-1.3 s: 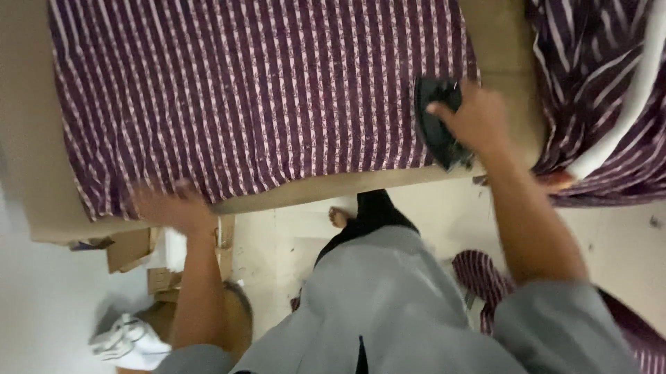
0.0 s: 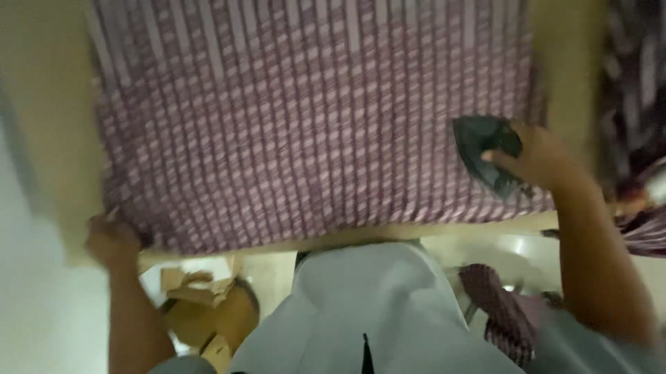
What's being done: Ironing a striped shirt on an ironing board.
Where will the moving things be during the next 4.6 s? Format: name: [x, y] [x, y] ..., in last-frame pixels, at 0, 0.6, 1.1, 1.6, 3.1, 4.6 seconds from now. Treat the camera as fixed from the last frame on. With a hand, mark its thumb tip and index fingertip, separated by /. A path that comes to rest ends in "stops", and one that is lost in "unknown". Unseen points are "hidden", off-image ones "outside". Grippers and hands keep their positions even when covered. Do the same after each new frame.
black steam iron: [489, 154] [273, 153] [203, 106] [125, 53] [263, 227] [471, 177]
purple striped shirt: [317, 119] [331, 109] [279, 75] [253, 87] [263, 147] [335, 132]
left hand: [110, 220]/[106, 222] [130, 245]/[118, 243] [124, 253]/[132, 258] [125, 246]/[133, 242] [106, 247]/[79, 261] [206, 245]/[196, 250]
right hand: [485, 154]/[500, 132] [246, 150]/[271, 120] unknown

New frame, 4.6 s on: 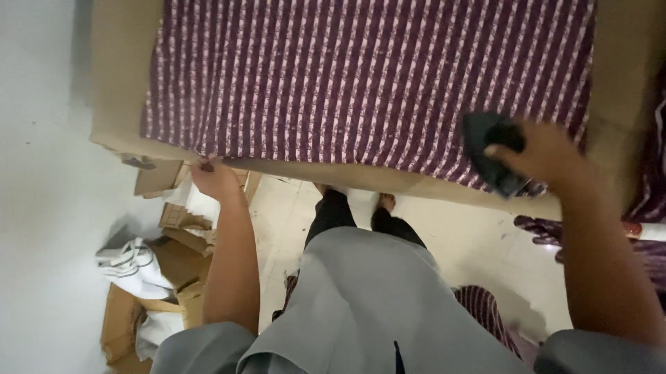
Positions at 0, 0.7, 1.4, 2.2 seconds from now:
black steam iron: [495, 152] [333, 149] [504, 162] [613, 156]
purple striped shirt: [369, 83] [355, 71] [365, 43] [372, 58]
left hand: [217, 158]/[206, 160] [180, 145]/[146, 146] [168, 140]/[149, 131] [197, 175]/[200, 169]
right hand: [487, 155]/[506, 136] [304, 164]/[316, 138] [501, 150]/[521, 138] [507, 190]/[531, 196]

